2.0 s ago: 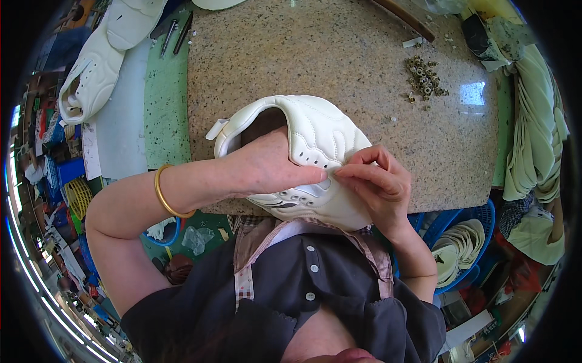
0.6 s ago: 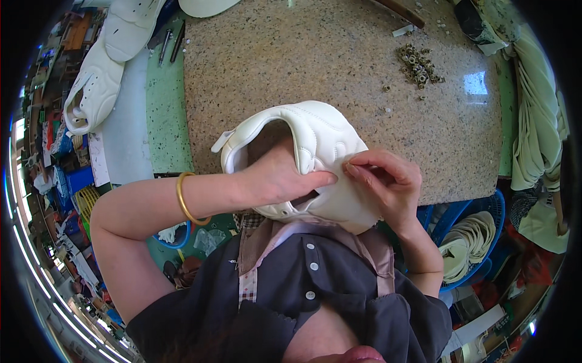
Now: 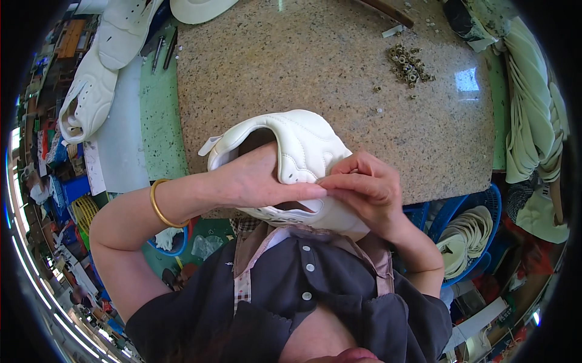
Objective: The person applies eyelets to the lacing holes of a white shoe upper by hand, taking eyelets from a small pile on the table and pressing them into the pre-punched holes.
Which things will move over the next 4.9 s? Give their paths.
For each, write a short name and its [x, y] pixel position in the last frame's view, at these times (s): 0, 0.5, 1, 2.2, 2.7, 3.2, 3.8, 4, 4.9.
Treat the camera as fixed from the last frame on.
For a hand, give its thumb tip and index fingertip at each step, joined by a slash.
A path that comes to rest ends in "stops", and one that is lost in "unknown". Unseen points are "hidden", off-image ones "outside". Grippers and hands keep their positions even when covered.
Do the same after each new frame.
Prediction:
white shoe upper: [296, 168] [304, 164] [308, 162] [314, 165] [316, 160] [291, 161] [100, 47] [113, 21] [107, 52]
white shoe upper with grey stripe: [88, 98] [88, 98] [88, 98] [88, 98] [88, 98] [88, 98] [89, 107] [90, 113] [166, 93]
left hand: [317, 203]/[326, 152] [310, 188]/[315, 153] [309, 186]/[312, 171] [306, 174]/[302, 176] [308, 165]/[313, 153] [299, 152]/[286, 153] [99, 118]/[78, 120] [102, 137]/[82, 137] [125, 172]/[114, 154]
right hand: [334, 186]/[330, 175] [353, 153]/[353, 144] [359, 157]/[356, 144] [411, 93]/[411, 84] [340, 157]/[337, 145] [353, 137]/[344, 118] outside outside [411, 93]/[414, 87]

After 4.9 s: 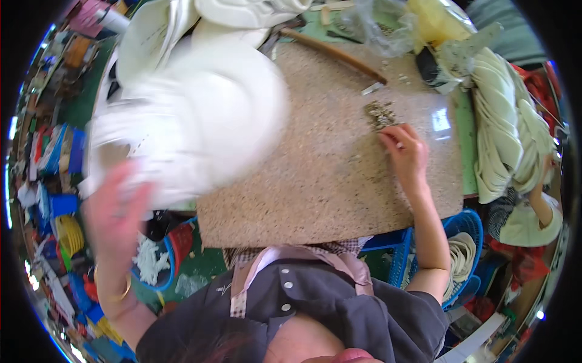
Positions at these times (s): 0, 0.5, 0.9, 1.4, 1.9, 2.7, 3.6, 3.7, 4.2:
white shoe upper with grey stripe: [186, 127] [279, 181] [281, 182] [284, 183] [284, 181] [283, 183] [267, 181] [268, 182] [277, 185]
left hand: [143, 189]/[134, 171] [289, 213]/[289, 195] [297, 215]/[294, 197] [283, 210]/[284, 197] [288, 216]/[288, 196] [284, 207]/[285, 193] [271, 222]/[270, 196] [272, 222]/[271, 195] [268, 207]/[270, 201]
right hand: [385, 138]/[388, 133] [314, 201]/[312, 192] [305, 206]/[304, 195] [388, 133]/[388, 125] [328, 196]/[323, 185] [372, 150]/[374, 138] [291, 208]/[284, 198] [287, 209]/[282, 200] [356, 141]/[355, 132]

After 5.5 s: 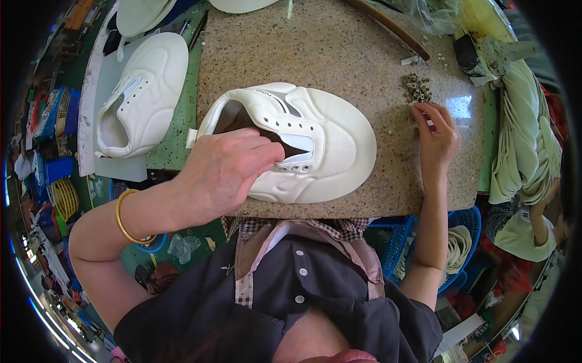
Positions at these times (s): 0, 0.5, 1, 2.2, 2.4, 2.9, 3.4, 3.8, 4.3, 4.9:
white shoe upper with grey stripe: [291, 143] [286, 141] [271, 147] [292, 155] [293, 155] [308, 157] [306, 156] [329, 164] stops
left hand: [265, 164]/[269, 155] [269, 167]/[271, 157] [244, 180]/[245, 163] [244, 177]/[252, 157] [287, 169]/[290, 150] [324, 162]/[327, 150] [321, 172]/[314, 154] [340, 185]/[346, 149] [352, 185]/[355, 140] [352, 184]/[351, 144]
right hand: [420, 109]/[421, 105] [310, 162]/[308, 152] [289, 172]/[286, 160] [418, 116]/[420, 106] [415, 123]/[418, 113] [343, 161]/[343, 152] [386, 167]/[383, 154] [429, 115]/[431, 111] [365, 174]/[363, 167] [364, 169]/[368, 156]

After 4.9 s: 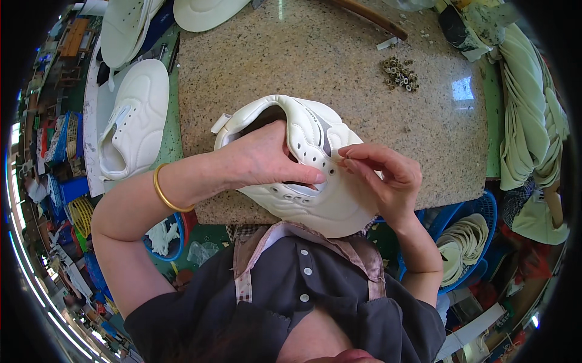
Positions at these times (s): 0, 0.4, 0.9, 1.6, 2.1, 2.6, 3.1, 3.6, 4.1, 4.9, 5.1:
white shoe upper with grey stripe: [305, 166] [305, 169] [304, 171] [309, 171] [310, 168] [312, 169] [312, 170] [315, 167] [269, 163] [105, 36] [109, 30]
white shoe upper with grey stripe: [134, 120] [134, 120] [134, 120] [134, 120] [134, 120] [134, 120] [134, 120] [134, 120] [134, 120] [136, 124] [94, 123]
left hand: [327, 187]/[331, 143] [327, 192]/[332, 144] [329, 193]/[332, 153] [324, 201]/[331, 170] [317, 181]/[319, 164] [322, 189]/[330, 169] [318, 178]/[314, 175] [318, 173]/[317, 162] [298, 152]/[290, 156] [138, 146]/[121, 138] [108, 176]/[94, 166]
right hand: [345, 168]/[346, 155] [343, 176]/[343, 167] [342, 182]/[337, 172] [340, 183]/[334, 173] [418, 98]/[419, 91] [338, 176]/[336, 164] [427, 94]/[429, 80] [345, 166]/[342, 153] [365, 114]/[359, 87] outside [335, 3]/outside

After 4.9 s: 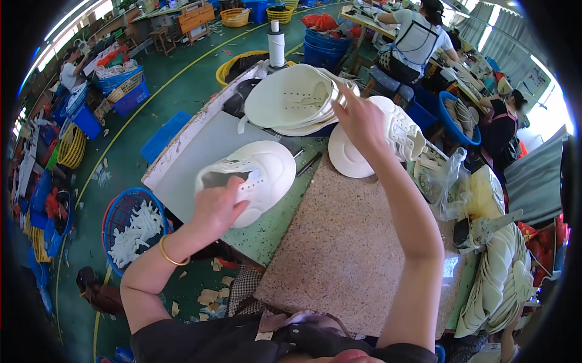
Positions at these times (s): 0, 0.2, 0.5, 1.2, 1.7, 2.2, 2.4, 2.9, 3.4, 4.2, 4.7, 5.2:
white shoe upper with grey stripe: [289, 96] [296, 120] stops
white shoe upper with grey stripe: [247, 181] [245, 155] [338, 268] [341, 274] [343, 274] [337, 275] [341, 274] [346, 277] [348, 277] [350, 276] [355, 278] [356, 278]
left hand: [242, 201]/[235, 182] [232, 210]/[225, 188] [336, 281]/[334, 268] [342, 298]/[346, 283] [345, 300]/[352, 286] [332, 293]/[337, 282] [337, 297]/[341, 283] [345, 302]/[346, 288] [338, 295]/[346, 281] [346, 290]/[348, 283] [340, 295]/[346, 285] [344, 301]/[344, 289]
right hand: [343, 109]/[347, 96] [418, 211]/[419, 205] [419, 265]/[421, 261] [362, 300]/[366, 295] [354, 299]/[358, 291] [413, 272]/[415, 270] [404, 281]/[404, 280] [350, 300]/[354, 293] [409, 283]/[411, 281] [407, 280]/[411, 276] [391, 292]/[395, 286] [350, 301]/[356, 294]

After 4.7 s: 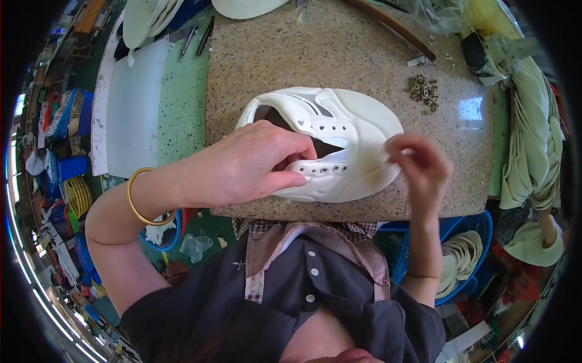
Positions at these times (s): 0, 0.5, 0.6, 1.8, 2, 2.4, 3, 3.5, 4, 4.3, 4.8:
white shoe upper with grey stripe: [320, 145] [324, 145] [321, 145] [317, 155] [317, 154] [317, 152] [315, 162] [313, 167] [321, 175] [325, 175] [318, 174]
left hand: [298, 181]/[305, 163] [306, 189]/[306, 170] [310, 186]/[304, 168] [284, 191]/[285, 168] [292, 191]/[288, 169] [295, 181]/[293, 167] [330, 163]/[329, 163] [333, 182]/[335, 161] [338, 187]/[340, 163] [340, 200]/[349, 163] [336, 199]/[345, 167]
right hand: [391, 154]/[393, 144] [324, 184]/[325, 172] [322, 185]/[322, 174] [340, 181]/[341, 168] [304, 185]/[303, 176] [330, 176]/[328, 165] [417, 140]/[417, 133] [346, 179]/[347, 169] [437, 112]/[439, 105] [434, 125]/[435, 118] [355, 187]/[354, 176]

